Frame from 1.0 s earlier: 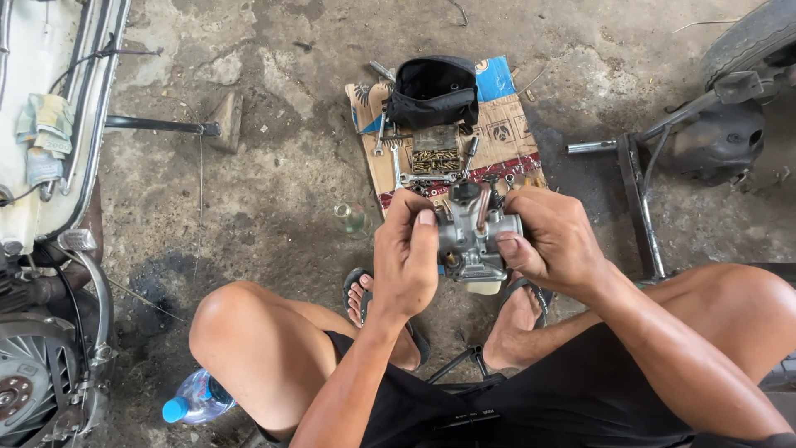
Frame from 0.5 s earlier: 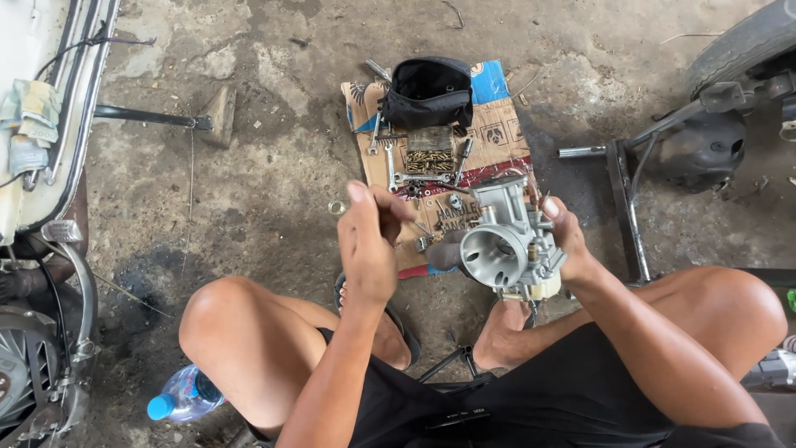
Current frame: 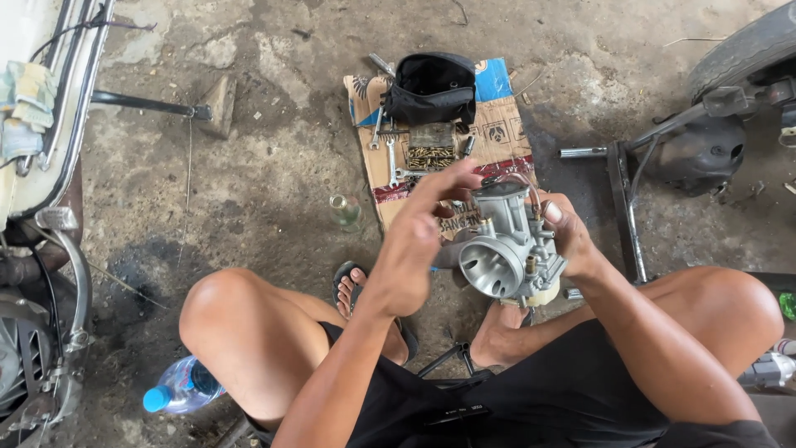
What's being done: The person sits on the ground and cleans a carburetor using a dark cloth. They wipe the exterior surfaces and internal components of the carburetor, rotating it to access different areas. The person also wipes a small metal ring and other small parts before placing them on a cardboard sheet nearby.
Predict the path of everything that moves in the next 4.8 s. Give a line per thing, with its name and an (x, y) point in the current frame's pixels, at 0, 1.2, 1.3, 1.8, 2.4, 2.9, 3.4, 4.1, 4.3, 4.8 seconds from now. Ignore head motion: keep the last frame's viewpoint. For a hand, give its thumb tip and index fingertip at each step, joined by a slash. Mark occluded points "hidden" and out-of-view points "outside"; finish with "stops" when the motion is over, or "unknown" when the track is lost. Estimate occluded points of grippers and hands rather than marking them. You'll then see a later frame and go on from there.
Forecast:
silver carburetor: (510, 244) (498, 236) (500, 234) (538, 231) (537, 239) (566, 242) (553, 226) (513, 205) (511, 205) (500, 204)
left hand: (417, 222)/(472, 160) (462, 246)/(466, 190) (456, 244)/(472, 198) (524, 325)/(507, 265) (546, 318)/(522, 305) (596, 359)/(552, 291) (520, 335)/(508, 308) (418, 238)/(445, 258) (474, 230)/(458, 200) (450, 205)/(444, 204)
right hand: (509, 193)/(497, 221) (516, 198)/(522, 237) (525, 196)/(524, 235) (560, 202)/(512, 197) (583, 202)/(512, 199) (574, 202)/(524, 201) (561, 187)/(524, 194) (564, 177)/(545, 209) (558, 178)/(537, 201) (548, 187)/(533, 197)

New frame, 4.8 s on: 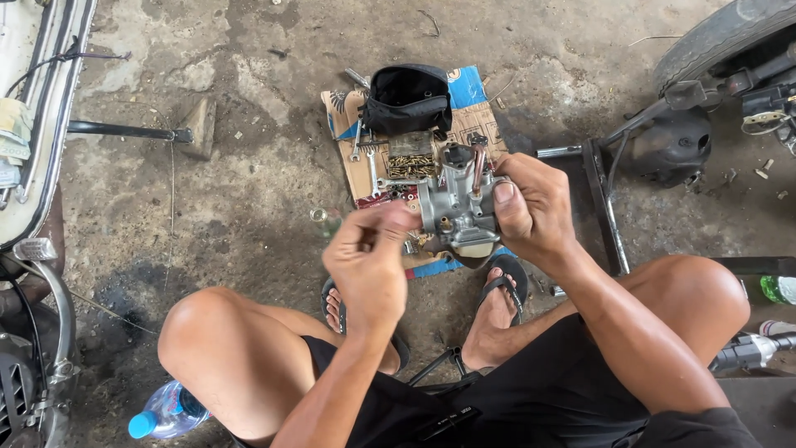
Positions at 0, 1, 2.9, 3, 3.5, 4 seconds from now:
silver carburetor: (461, 205) (453, 214) (309, 166) (311, 163) (318, 168) (352, 182)
dark grey cloth: hidden hidden hidden (470, 82) (451, 134) hidden
left hand: (408, 209)/(404, 209) (325, 185)/(339, 158) (227, 136)/(294, 115) (230, 134)/(296, 114) (238, 145)/(306, 119) (277, 155)/(341, 135)
right hand: (502, 186)/(495, 196) (491, 198)/(493, 208) unknown

